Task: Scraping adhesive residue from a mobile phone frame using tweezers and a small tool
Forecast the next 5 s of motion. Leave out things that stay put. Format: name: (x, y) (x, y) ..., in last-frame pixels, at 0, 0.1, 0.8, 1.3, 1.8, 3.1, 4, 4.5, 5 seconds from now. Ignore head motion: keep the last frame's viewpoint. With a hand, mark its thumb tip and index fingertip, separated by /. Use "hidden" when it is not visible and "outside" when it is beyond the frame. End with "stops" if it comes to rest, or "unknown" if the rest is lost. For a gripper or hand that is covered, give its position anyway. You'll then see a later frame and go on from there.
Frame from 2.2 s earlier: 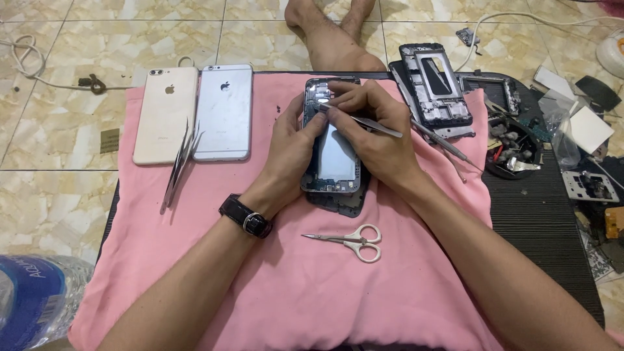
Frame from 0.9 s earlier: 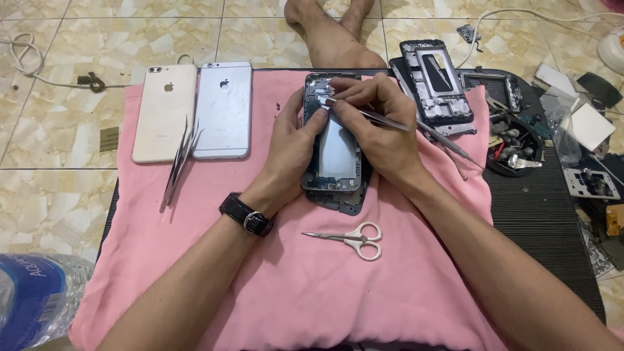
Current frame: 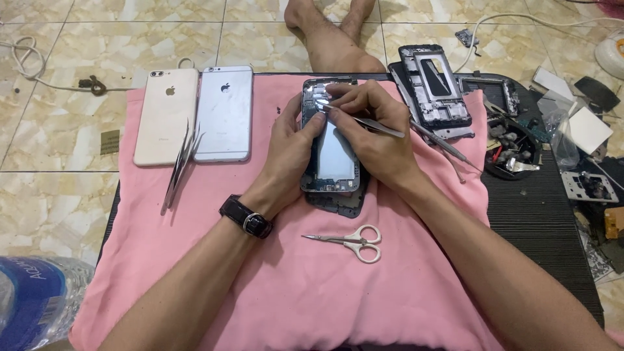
straight metal tweezers: (367, 123) (367, 122) (376, 109) (381, 114) (382, 116) (368, 131) (374, 118) (367, 127) (373, 118)
left hand: (317, 115)/(309, 88) (318, 116)/(309, 89) (325, 115)/(314, 85) (332, 122)/(319, 83) (335, 123)/(324, 86) (332, 121)/(318, 80) (331, 122)/(319, 82) stops
right hand: (330, 110)/(342, 113) (332, 107)/(344, 110) (342, 99)/(354, 102) (350, 106)/(359, 107) (350, 103)/(360, 104) (333, 119)/(342, 121) (338, 110)/(345, 106) (327, 121)/(340, 118) (339, 109)/(347, 110)

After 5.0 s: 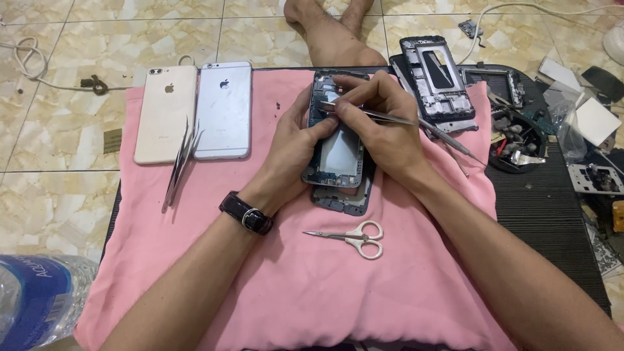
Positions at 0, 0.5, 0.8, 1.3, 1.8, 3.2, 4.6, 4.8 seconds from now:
straight metal tweezers: (371, 114) (363, 122) (369, 116) (367, 120) (364, 124) (379, 112) (388, 125) (399, 120)
left hand: (332, 121)/(321, 79) (330, 120)/(317, 80) (330, 121)/(319, 81) (330, 121)/(318, 81) (331, 122)/(319, 81) (331, 123)/(313, 85) (328, 132)/(305, 75) (328, 131)/(306, 74)
right hand: (336, 105)/(345, 107) (328, 114)/(342, 114) (333, 108)/(344, 109) (334, 109)/(343, 111) (331, 113)/(338, 117) (338, 113)/(346, 98) (369, 121)/(374, 110) (384, 102)/(388, 97)

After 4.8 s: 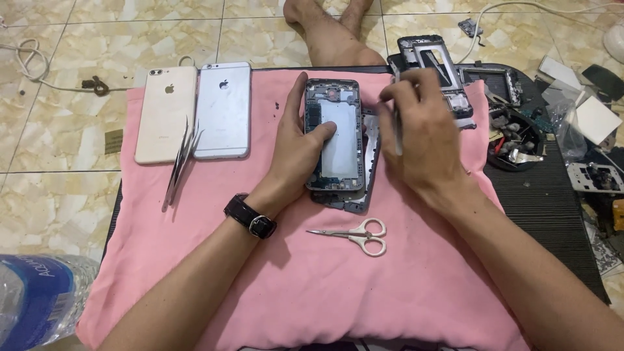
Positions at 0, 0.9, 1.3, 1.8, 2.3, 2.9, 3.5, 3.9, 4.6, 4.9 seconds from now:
straight metal tweezers: (398, 121) (431, 100) (425, 109) (415, 111) (435, 91) (435, 95) (415, 106) (425, 97) stops
black and silver phone frames: (434, 74) (426, 69) (412, 73) (404, 78) (423, 56) (417, 53) (405, 74) (407, 72) (414, 71) (415, 70)
right hand: (383, 103)/(387, 98) (404, 96)/(422, 85) (384, 99)/(412, 94) (382, 107)/(407, 97) (398, 89)/(426, 74) (387, 85)/(422, 76) (387, 105)/(412, 95) (399, 101)/(416, 88) (400, 97)/(422, 83) (401, 94)/(422, 83)

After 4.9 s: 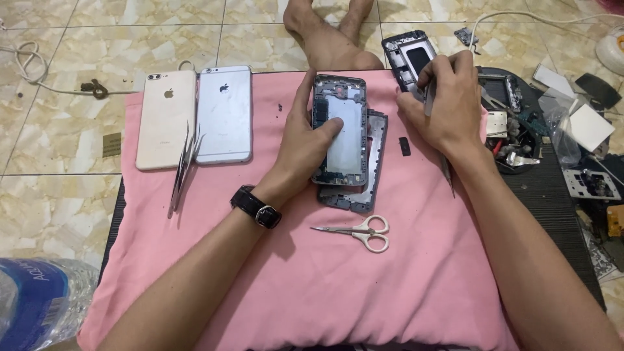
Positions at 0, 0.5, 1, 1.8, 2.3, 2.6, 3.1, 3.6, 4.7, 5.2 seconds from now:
straight metal tweezers: (429, 98) (428, 96) (484, 80) hidden hidden hidden (408, 101) (416, 120) (393, 117) (387, 118)
slim metal screwdriver: (447, 168) (446, 167) (450, 139) stops
right hand: (403, 94)/(424, 84) (402, 91)/(423, 82) (477, 34)/(468, 71) (444, 68)/(439, 68) (444, 69)/(440, 75) (447, 68)/(443, 76) (390, 83)/(387, 75) (392, 91)/(385, 69) (366, 117)/(370, 102) (364, 121)/(365, 108)

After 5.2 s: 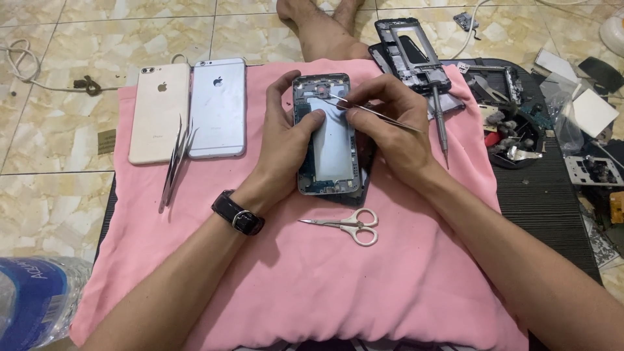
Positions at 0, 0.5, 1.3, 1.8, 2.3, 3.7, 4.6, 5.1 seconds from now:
opened phone chassis with circuit board: (326, 134) (329, 138) (332, 145) stops
left hand: (318, 118)/(297, 72) (325, 117)/(302, 71) (323, 121)/(314, 77) (325, 121)/(316, 75) (324, 121)/(315, 75) (329, 125)/(314, 76) (329, 133)/(313, 78) (328, 134)/(314, 80)
right hand: (352, 117)/(354, 103) (341, 116)/(343, 100) (346, 111)/(348, 100) (343, 116)/(345, 102) (346, 113)/(348, 102) (337, 119)/(336, 107) (334, 126)/(335, 114) (336, 126)/(335, 114)

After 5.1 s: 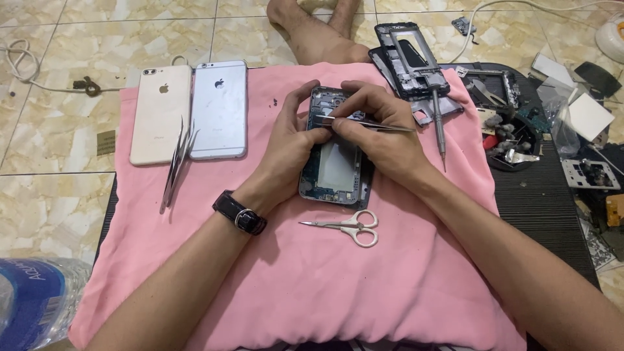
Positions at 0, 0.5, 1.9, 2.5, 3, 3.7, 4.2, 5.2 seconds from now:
straight metal tweezers: (369, 124) (370, 121) (361, 135) (358, 133) (346, 146) (343, 160) (351, 145) (350, 148)
left hand: (328, 135)/(314, 82) (326, 134)/(311, 83) (325, 138)/(310, 84) (325, 137)/(310, 81) (322, 140)/(310, 84) (322, 144)/(308, 82) stops
right hand: (336, 127)/(335, 116) (335, 122)/(337, 109) (329, 129)/(331, 125) (329, 131)/(328, 121) (315, 134)/(314, 134) (311, 133)/(318, 142) (321, 130)/(327, 129) (321, 133)/(323, 129)

